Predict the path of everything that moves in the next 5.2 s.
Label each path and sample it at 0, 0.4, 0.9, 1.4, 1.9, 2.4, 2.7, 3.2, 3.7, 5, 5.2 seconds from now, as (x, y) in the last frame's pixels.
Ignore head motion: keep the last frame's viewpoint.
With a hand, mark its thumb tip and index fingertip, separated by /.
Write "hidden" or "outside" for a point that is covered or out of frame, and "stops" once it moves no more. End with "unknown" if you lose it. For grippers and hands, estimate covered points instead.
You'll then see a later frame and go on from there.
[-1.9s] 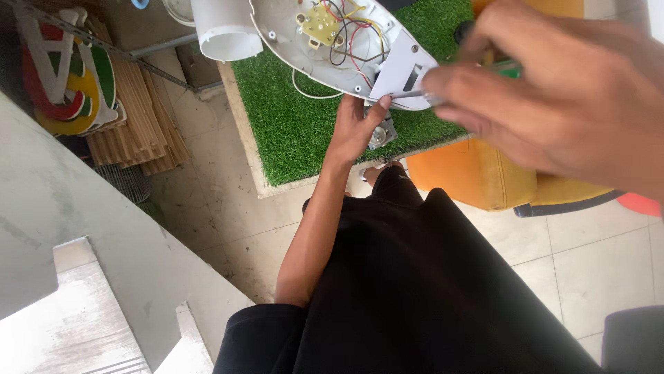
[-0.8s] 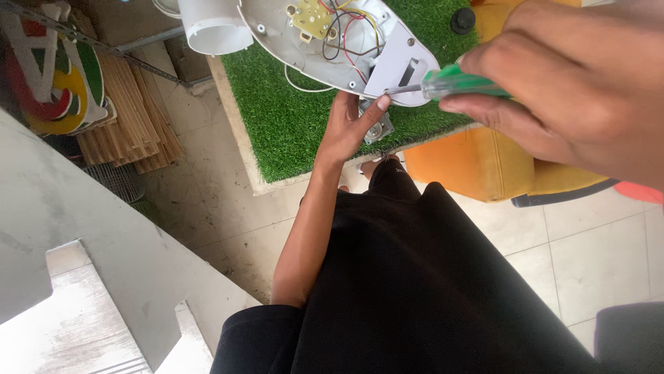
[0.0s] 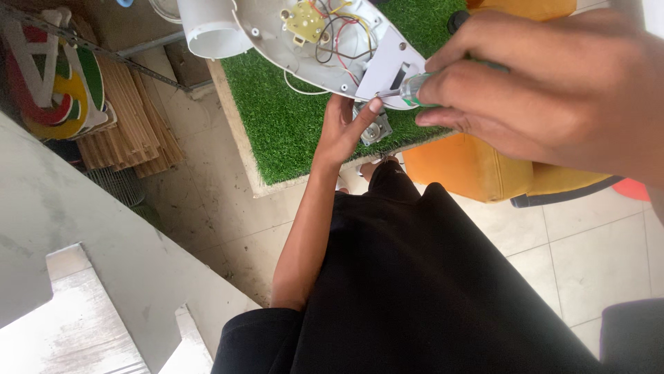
white oval fan base housing with wires: (332, 44) (303, 56) (299, 77) (288, 79) (288, 87) (307, 65) (318, 53) (322, 33) (319, 29) (321, 42) (317, 43)
green-handled screwdriver: (420, 89) outside (532, 72) (399, 59) (423, 30) (490, 47) (464, 73) (447, 87) (454, 83) (451, 85) (460, 74)
left hand: (380, 104)/(368, 71) (352, 111)/(340, 83) (345, 122)/(333, 95) (347, 112)/(316, 102) (350, 123)/(317, 109) (389, 113)/(333, 91) (393, 103)/(336, 77) (396, 91)/(334, 61) (396, 91)/(333, 61) (403, 100)/(349, 64) (404, 99)/(344, 64)
right hand: (437, 127)/(446, 93) (599, 46)/(602, 13) (491, 95)/(500, 82) (404, 69)/(406, 59) (410, 54)/(410, 50) (438, 90)/(436, 84) (417, 94)/(417, 88) (408, 90)/(411, 80) (406, 94)/(409, 84) (412, 106)/(430, 95) (434, 102)/(436, 85)

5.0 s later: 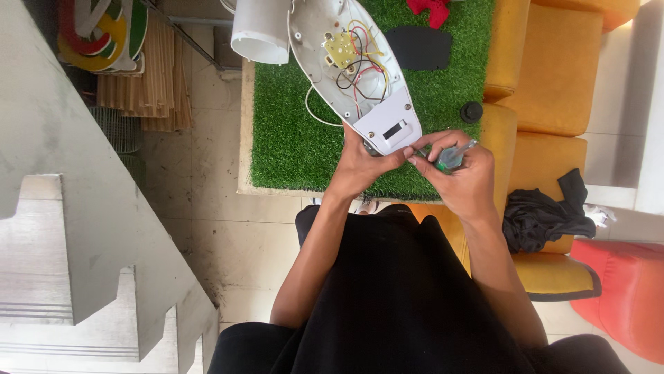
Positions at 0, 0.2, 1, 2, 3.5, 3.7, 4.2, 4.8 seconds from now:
white oval fan base housing with wires: (353, 73) (349, 73) (347, 76) (350, 75) (365, 66) stops
green-handled screwdriver: (452, 157) (464, 151) (511, 177) (473, 156) (475, 172) (474, 169) (477, 165) (495, 163)
small metal screw: (412, 149) (413, 148) (413, 152) (412, 146) (411, 144) (410, 142) (414, 141) (427, 144)
right hand: (413, 161)/(431, 158) (432, 165)/(440, 151) (549, 185)/(566, 181) (488, 180)/(496, 141) (500, 198)/(513, 175) (501, 206)/(515, 179) (500, 191)/(524, 170) (513, 180)/(526, 153)

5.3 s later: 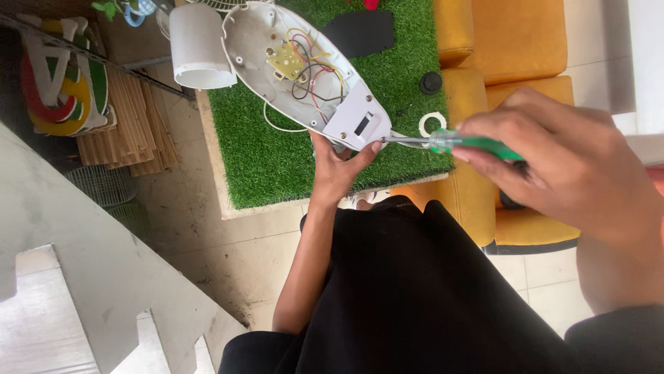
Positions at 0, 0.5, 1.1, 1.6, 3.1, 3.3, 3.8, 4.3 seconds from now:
white oval fan base housing with wires: (302, 75) (301, 78) (302, 78) (291, 96) (320, 106) (319, 107) stops
green-handled screwdriver: (444, 141) (457, 138) (459, 136) (444, 3) (353, 52) (350, 46) (345, 57) (347, 63)
black textured cover plate: (359, 33) (359, 33) (359, 33) (359, 33) (310, 82) (311, 82) (312, 90) (312, 94)
small metal screw: (384, 139) (413, 140) (374, 146) (365, 161) (384, 170) (386, 172) (390, 171) (386, 177)
left hand: (377, 145)/(330, 106) (377, 143)/(328, 107) (370, 148)/(320, 108) (330, 133)/(295, 118) (333, 140)/(291, 122) (331, 137)/(296, 122) (338, 138)/(297, 125) (337, 140)/(296, 127)
right hand: (458, 169)/(465, 135) (478, 166)/(479, 140) (510, 139)/(508, 108) outside (320, 82)/(339, 58) (318, 81)/(323, 46) (313, 81)/(307, 49) (315, 83)/(308, 50)

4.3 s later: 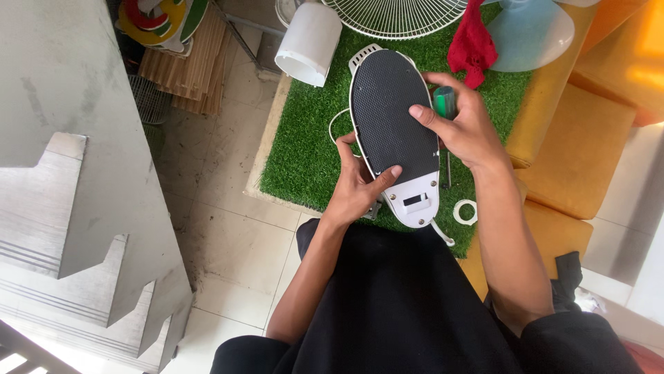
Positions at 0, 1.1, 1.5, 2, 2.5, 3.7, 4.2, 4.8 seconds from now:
white oval fan base housing with wires: (395, 136) (396, 135) (397, 136) (397, 137) (393, 139) (380, 122) (391, 128) (395, 129)
green-handled screwdriver: (445, 110) (415, 18) (442, 66) (449, 94) (447, 98) (445, 185) (503, 157) (481, 162)
black textured cover plate: (392, 116) (398, 121) (393, 115) (395, 117) (393, 118) (401, 100) (402, 105) (397, 107)
small metal screw: (421, 221) (421, 220) (421, 221) (420, 222) (418, 224) (405, 212) (417, 214) (419, 217)
small black rubber foot with screw: hidden hidden hidden hidden hidden hidden (465, 144) (438, 154)
left hand: (396, 167)/(366, 136) (399, 176)/(368, 137) (395, 166)/(368, 137) (393, 162)/(367, 137) (388, 124)/(352, 79) (370, 109)/(341, 74) (381, 116)/(348, 77) (389, 120)/(352, 79)
right hand: (411, 111)/(417, 81) (383, 35)/(387, 32) (415, 58)/(404, 54) (414, 90)/(412, 63) (414, 92)/(414, 65) (441, 189)/(443, 178) (464, 153)/(469, 144) (436, 161)/(448, 149)

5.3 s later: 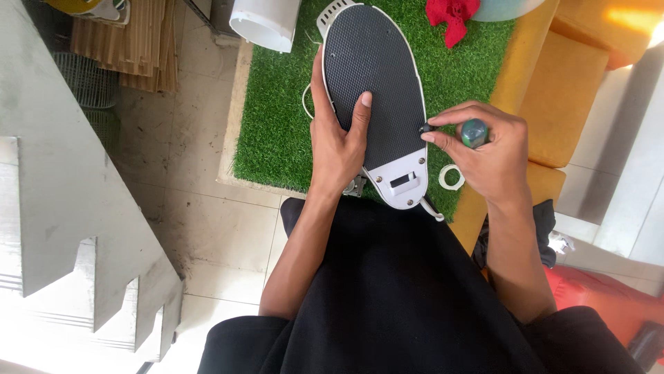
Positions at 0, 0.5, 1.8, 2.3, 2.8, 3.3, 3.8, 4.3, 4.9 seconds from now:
white oval fan base housing with wires: (377, 106) (379, 105) (381, 96) (379, 95) (382, 93) (374, 96) stops
green-handled screwdriver: (473, 134) (467, 132) (466, 132) (465, 137) (531, 137) (456, 136) (458, 139) (454, 142) (565, 127)
black textured cover plate: (373, 86) (376, 86) (376, 71) (372, 70) (377, 69) (368, 71) stops
small metal screw: (410, 202) (412, 201) (416, 192) stops
small black rubber foot with screw: (426, 129) (428, 128) (426, 119) (424, 119) stops
left hand: (368, 95)/(319, 50) (369, 94)/(319, 47) (423, 122)/(386, 52) (421, 132)/(420, 114) (421, 129)/(419, 115) stops
right hand: (423, 137)/(435, 123) (424, 134)/(436, 121) (421, 131)/(431, 117) (421, 133)/(428, 117) (526, 100)/(517, 98) (424, 140)/(421, 103) (423, 142)/(421, 104) (420, 144)/(419, 106) (649, 98)/(611, 107)

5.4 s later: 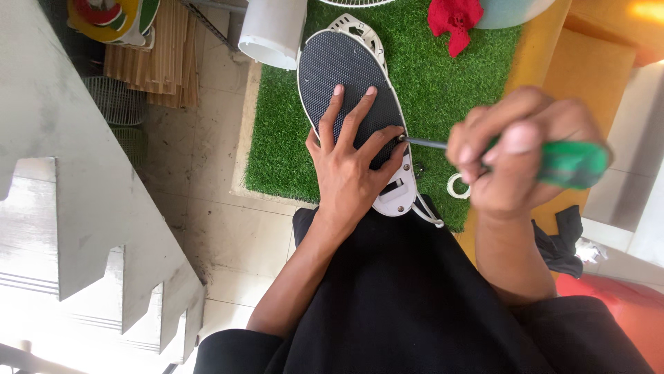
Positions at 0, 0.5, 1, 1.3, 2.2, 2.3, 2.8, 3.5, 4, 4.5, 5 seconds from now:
green-handled screwdriver: (503, 155) (450, 171) (462, 139) (445, 155) (452, 156) (450, 166) (446, 161) (443, 172) (443, 173) (442, 172) (447, 163)
black textured cover plate: (349, 99) (347, 100) (345, 101) (343, 103) (342, 110) (340, 109) (340, 106) (338, 108) (341, 110) stops
right hand: (521, 132)/(510, 130) (418, 195)/(427, 153) (428, 151)/(483, 108) (474, 175)/(473, 131) (462, 174)/(451, 130) (465, 186)/(452, 147) (451, 168)/(458, 139) (449, 181)/(450, 156) (443, 188)/(443, 162) (449, 190)/(456, 159) (452, 176)/(472, 147)

